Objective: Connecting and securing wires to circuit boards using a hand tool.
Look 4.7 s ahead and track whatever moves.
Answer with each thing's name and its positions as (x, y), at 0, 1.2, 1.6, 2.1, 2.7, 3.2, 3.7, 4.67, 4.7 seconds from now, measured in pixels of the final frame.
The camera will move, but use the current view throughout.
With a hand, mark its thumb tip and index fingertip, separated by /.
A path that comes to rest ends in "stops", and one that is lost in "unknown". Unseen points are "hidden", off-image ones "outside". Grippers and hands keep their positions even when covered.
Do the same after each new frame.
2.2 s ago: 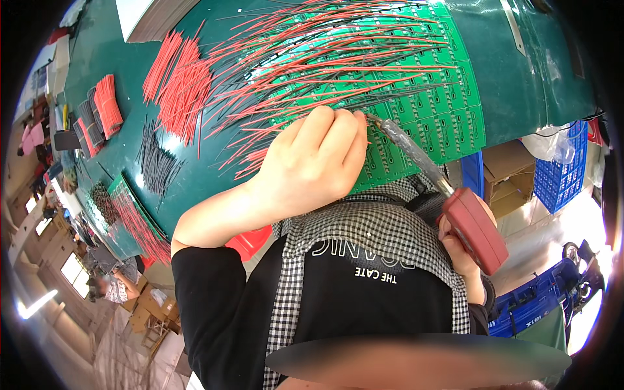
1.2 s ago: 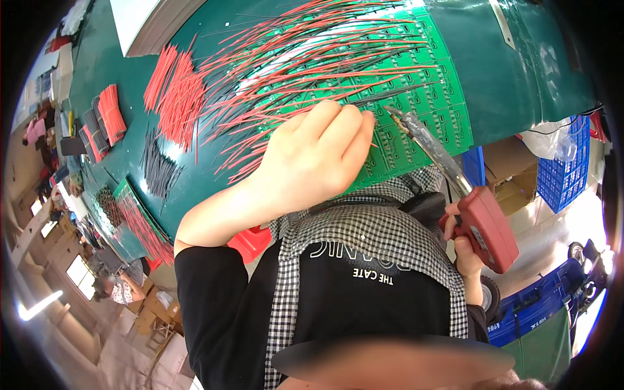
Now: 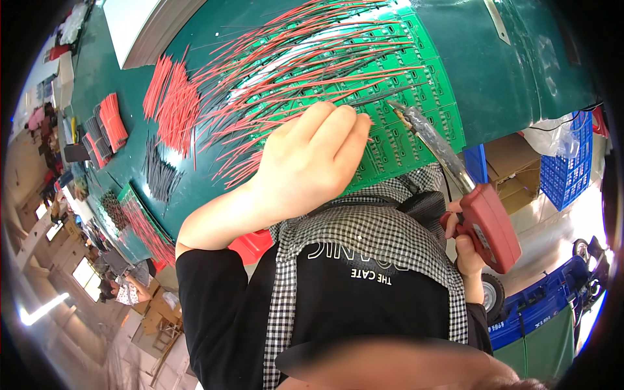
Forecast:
red soldering gun: (478, 201) (481, 199) (476, 199) (490, 198) (485, 197) (501, 196) (504, 192) (487, 191) (490, 190)
left hand: (341, 142)/(360, 116) (364, 134)/(386, 106) (365, 128)/(388, 103) (370, 124)/(387, 102) (388, 117)/(397, 99) (384, 120)/(397, 102) (398, 102)/(418, 86) (403, 106)/(408, 99) (403, 106)/(408, 99)
right hand: (443, 225)/(455, 205) (449, 226)/(462, 200) (446, 224)/(458, 203) (460, 236)/(472, 191) (459, 228)/(475, 190) (473, 236)/(485, 185) (479, 231)/(489, 180) (458, 228)/(479, 185) (462, 229)/(480, 184)

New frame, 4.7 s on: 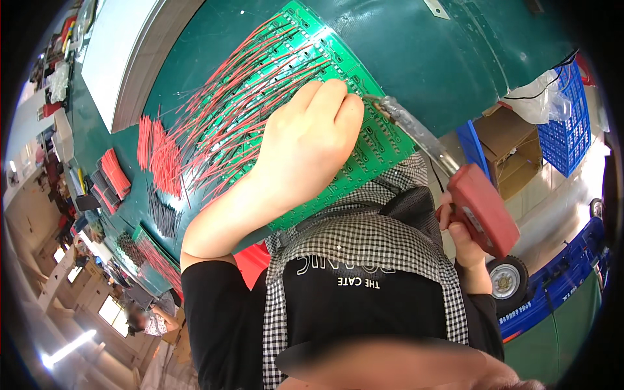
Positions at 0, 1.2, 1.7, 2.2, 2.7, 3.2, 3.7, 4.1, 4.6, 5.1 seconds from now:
red soldering gun: (466, 180) (484, 177) (485, 184) (505, 192) (478, 155) (367, 181) (459, 163) (452, 170) (463, 159) (389, 176)
small bunch of black wires: hidden hidden (164, 189) (137, 218) (236, 211) (315, 232) (158, 198) (155, 197) (179, 213) (257, 232)
left hand: (343, 121)/(344, 114) (145, 179)/(134, 173) (160, 192)/(159, 188) (134, 216)/(129, 209) (232, 224)/(238, 207) (319, 238)/(337, 231) (162, 198)/(161, 191) (159, 195)/(159, 190) (176, 203)/(181, 191) (273, 208)/(283, 199)
right hand: (439, 227)/(456, 175) (460, 220)/(476, 177) (458, 227)/(474, 184) (473, 232)/(493, 185) (435, 189)/(458, 148) (386, 195)/(378, 166) (442, 197)/(451, 173) (429, 202)/(435, 178) (429, 190)/(446, 156) (380, 198)/(391, 170)

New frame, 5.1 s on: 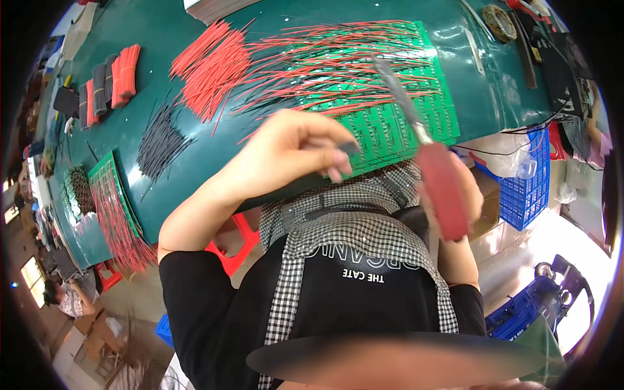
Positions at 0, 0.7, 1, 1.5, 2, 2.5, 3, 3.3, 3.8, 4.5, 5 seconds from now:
red soldering gun: (434, 161) (432, 212) (427, 209) (421, 208) (440, 210) (433, 206) (425, 206) (441, 209) (443, 208) (432, 207) (444, 207)
left hand: (339, 155)/(349, 152) (296, 164)/(311, 141) (293, 162)/(308, 138) (296, 162)/(311, 139) (296, 164)/(313, 138) (308, 154)/(327, 131) (306, 156)/(325, 130) (307, 154)/(324, 130) (319, 154)/(338, 129) (316, 152)/(333, 132) (318, 147)/(330, 129)
right hand: (418, 182)/(439, 154) (406, 240)/(411, 219) (402, 242)/(409, 216) (398, 244)/(415, 201) (409, 239)/(416, 218) (407, 239)/(412, 214) (405, 241)/(420, 201) (411, 236)/(420, 214) (415, 235)/(422, 213) (408, 243)/(425, 202) (418, 240)/(429, 208)

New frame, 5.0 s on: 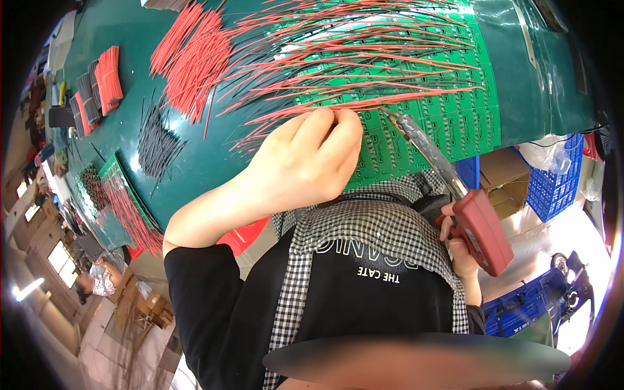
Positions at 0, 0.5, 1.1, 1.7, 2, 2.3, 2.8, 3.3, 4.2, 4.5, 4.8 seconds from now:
red soldering gun: (471, 207) (466, 206) (468, 206) (479, 209) (470, 211) (464, 210) (472, 210) (484, 206) (469, 209) (467, 210) (485, 208)
left hand: (330, 140)/(345, 120) (343, 137)/(363, 116) (341, 137)/(363, 115) (360, 146)/(387, 121) (352, 139)/(374, 113) (350, 138)/(374, 113) (349, 137)/(374, 113) (373, 153)/(404, 134) (369, 135)/(396, 109) stops
right hand: (438, 236)/(454, 205) (435, 230)/(447, 207) (436, 229)/(454, 200) (441, 229)/(456, 207) (435, 236)/(450, 210) (433, 239)/(449, 208) (437, 232)/(465, 199) (454, 233)/(468, 197) (440, 236)/(454, 208) (444, 240)/(460, 207) (453, 238)/(472, 195)

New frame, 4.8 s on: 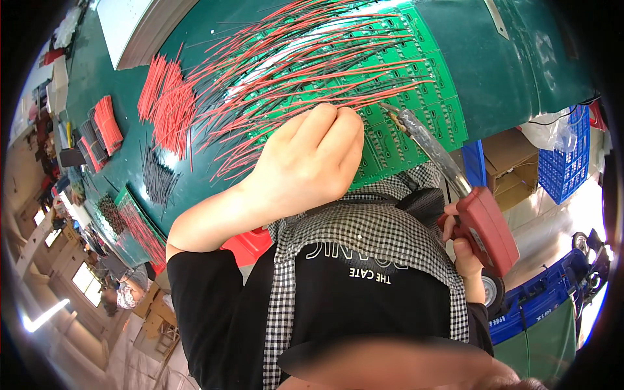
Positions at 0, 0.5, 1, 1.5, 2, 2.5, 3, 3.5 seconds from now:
red soldering gun: (476, 204) (472, 203) (465, 204) (482, 201) (474, 199) (472, 199) (471, 197) (490, 197)
left hand: (332, 144)/(354, 117) (342, 143)/(364, 113) (345, 135)/(365, 109) (343, 138)/(364, 111) (359, 131)/(380, 104) (360, 128)/(378, 104) (361, 125)/(374, 106) (366, 130)/(384, 105)
right hand: (442, 239)/(462, 191) (438, 227)/(447, 208) (439, 237)/(459, 199) (445, 230)/(462, 196) (445, 225)/(455, 204) (444, 229)/(459, 199) (445, 230)/(465, 193) (464, 236)/(465, 194)

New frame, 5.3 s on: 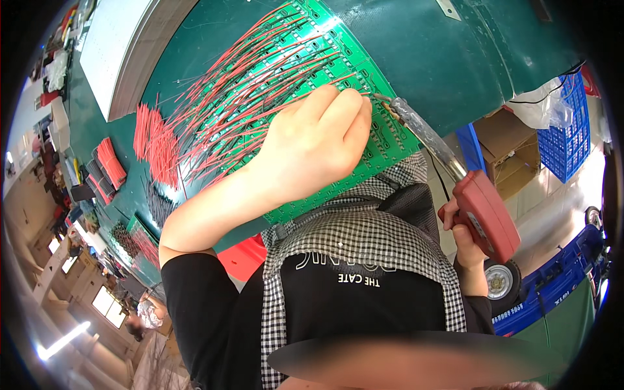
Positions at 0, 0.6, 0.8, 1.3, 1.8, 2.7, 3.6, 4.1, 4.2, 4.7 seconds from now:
red soldering gun: (472, 188) (488, 187) (476, 189) (475, 188) (471, 187) (493, 180) (508, 166) (505, 183) (502, 180) (485, 181)
left hand: (345, 121)/(360, 101) (345, 122)/(360, 99) (345, 122)/(352, 105) (345, 124)/(362, 102) (344, 125)/(363, 101) (355, 116)/(360, 96) (150, 178)/(137, 165) (368, 107)/(361, 97) (369, 104)/(362, 95) (362, 99)/(361, 93)
right hand: (445, 225)/(462, 176) (461, 232)/(470, 180) (450, 228)/(463, 182) (444, 226)/(467, 177) (444, 226)/(461, 177) (468, 227)/(478, 175) (484, 207)/(497, 167) (482, 221)/(492, 176) (480, 221)/(489, 173) (465, 227)/(470, 173)

